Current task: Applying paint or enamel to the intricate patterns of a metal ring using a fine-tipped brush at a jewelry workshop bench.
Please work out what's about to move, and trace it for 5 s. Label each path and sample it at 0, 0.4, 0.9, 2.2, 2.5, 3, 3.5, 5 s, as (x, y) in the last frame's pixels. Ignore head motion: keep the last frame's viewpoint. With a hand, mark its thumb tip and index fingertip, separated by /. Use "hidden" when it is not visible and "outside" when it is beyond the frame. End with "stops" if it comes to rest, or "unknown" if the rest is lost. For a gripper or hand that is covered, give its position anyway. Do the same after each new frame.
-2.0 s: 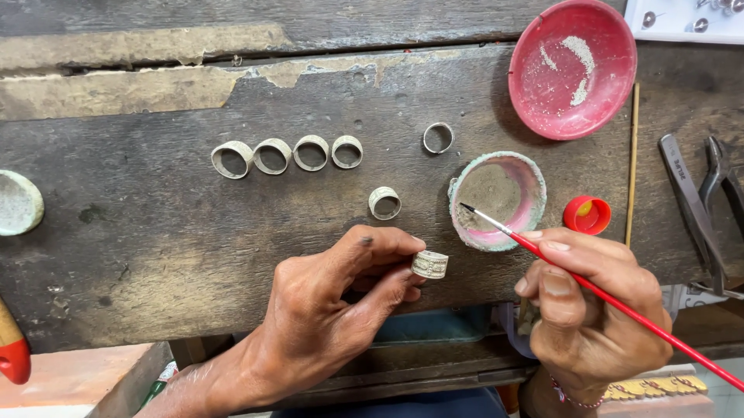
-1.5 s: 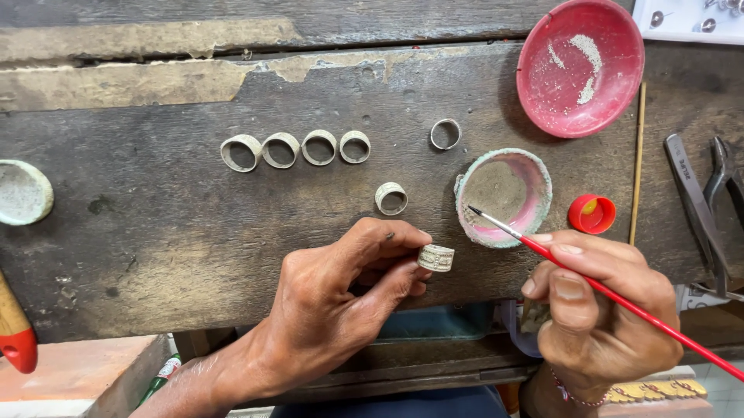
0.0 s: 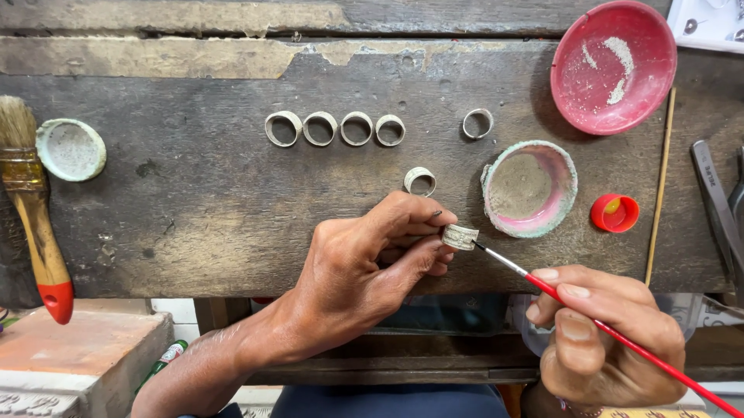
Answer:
fine red-handled paintbrush: (607, 329) (607, 327) (604, 325) (604, 328) (605, 328) (607, 329) (633, 284) (634, 300)
right hand: (578, 305)/(580, 298) (579, 301)/(580, 292) (578, 305)/(581, 296) (577, 308)/(580, 299) (581, 308)/(582, 299) (582, 308)/(588, 300) (601, 263)/(603, 249) (606, 287)/(610, 273)

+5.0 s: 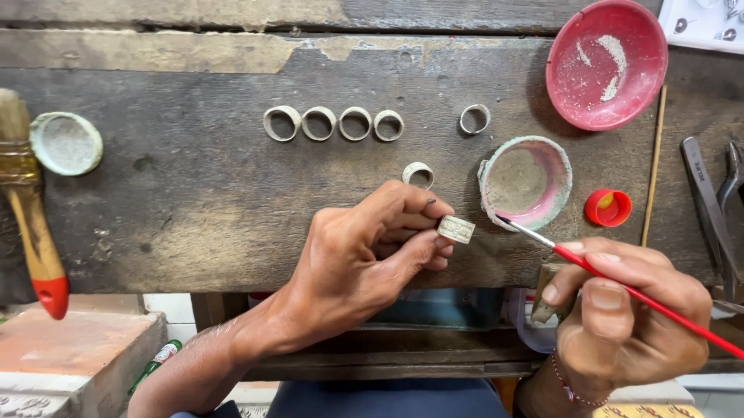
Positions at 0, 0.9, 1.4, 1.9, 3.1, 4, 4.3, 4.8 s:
fine red-handled paintbrush: (628, 289) (605, 320) (603, 322) (600, 320) (598, 319) (633, 295) (626, 285) (618, 279)
right hand: (601, 277)/(605, 264) (574, 300)/(580, 289) (574, 299)/(576, 291) (568, 299)/(573, 287) (571, 299)/(574, 291) (599, 279)/(609, 263) (586, 254)/(592, 248) (578, 252)/(584, 238)

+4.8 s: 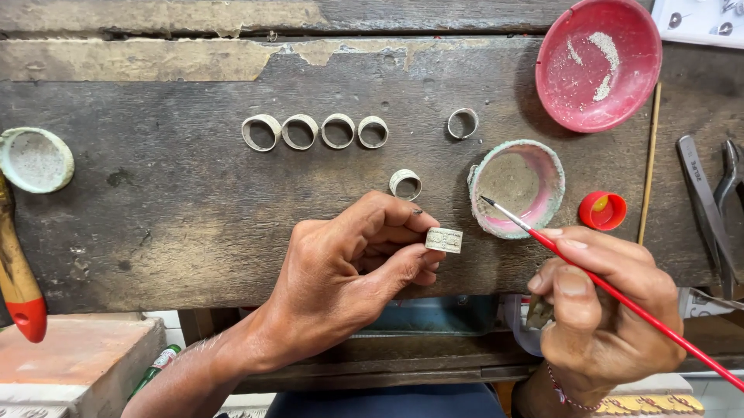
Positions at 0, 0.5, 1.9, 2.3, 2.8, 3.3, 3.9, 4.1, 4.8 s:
fine red-handled paintbrush: (611, 290) (622, 303) (610, 283) (617, 307) (599, 335) (597, 334) (596, 331) (595, 331) (591, 334)
right hand: (570, 262)/(576, 248) (591, 285)/(593, 270) (577, 253)/(581, 245) (586, 291)/(590, 274) (564, 314)/(571, 300) (562, 310)/(568, 298) (569, 308)/(576, 301) (567, 310)/(573, 299) (560, 309)/(565, 303)

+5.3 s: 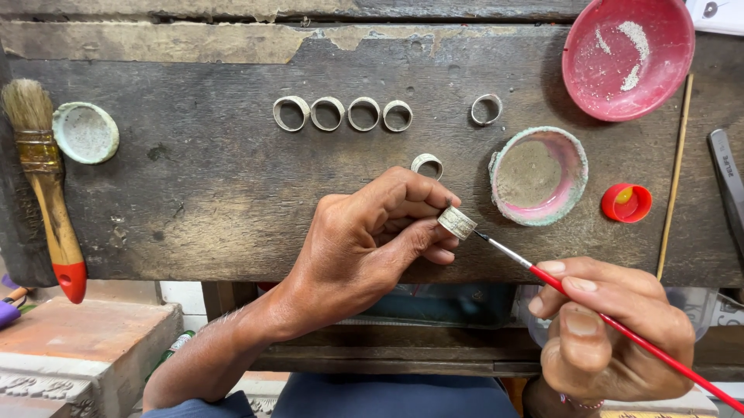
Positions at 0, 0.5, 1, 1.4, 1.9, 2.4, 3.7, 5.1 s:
fine red-handled paintbrush: (604, 318) (604, 320) (613, 319) (640, 285) (633, 268) (628, 263) (613, 315) (630, 287)
right hand: (582, 298)/(584, 293) (575, 295)/(577, 290) (588, 298)/(587, 285) (605, 266)/(606, 249) (598, 243)/(602, 231) (593, 239)/(595, 227) (585, 296)/(592, 287) (611, 275)/(608, 263)

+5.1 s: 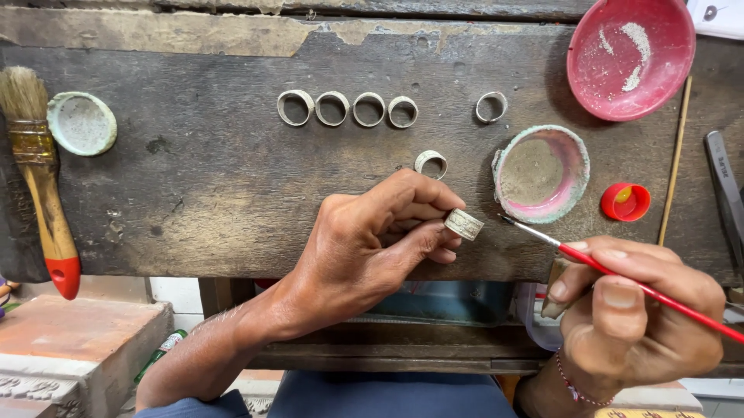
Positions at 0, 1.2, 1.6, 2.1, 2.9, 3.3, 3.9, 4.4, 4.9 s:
fine red-handled paintbrush: (634, 283) (635, 238) (642, 255) (619, 301) (611, 300) stops
right hand: (615, 271)/(611, 260) (611, 218)/(601, 206) (630, 246)/(623, 230) (603, 291)/(604, 281) (592, 290)/(593, 278) (590, 289)/(594, 277) (590, 290)/(594, 278) (600, 296)/(600, 284) (597, 294)/(598, 280)

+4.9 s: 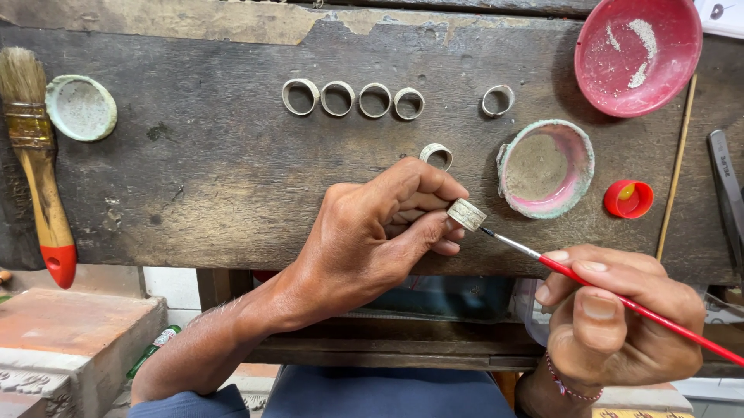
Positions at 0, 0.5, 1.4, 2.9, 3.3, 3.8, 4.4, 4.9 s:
fine red-handled paintbrush: (614, 297) (614, 291) (614, 294) (614, 292) (616, 292) (617, 299) (616, 302) (640, 268)
left hand: (449, 216)/(457, 203) (452, 218)/(457, 202) (454, 219)/(457, 202) (450, 225)/(458, 205) (453, 223)/(459, 207) (457, 228)/(460, 208) stops
right hand: (599, 288)/(599, 275) (592, 281)/(594, 269) (597, 283)/(598, 273) (600, 279)/(596, 272) (603, 284)/(601, 272) (596, 284)/(600, 274) (595, 282)/(598, 274) (609, 251)/(617, 239)

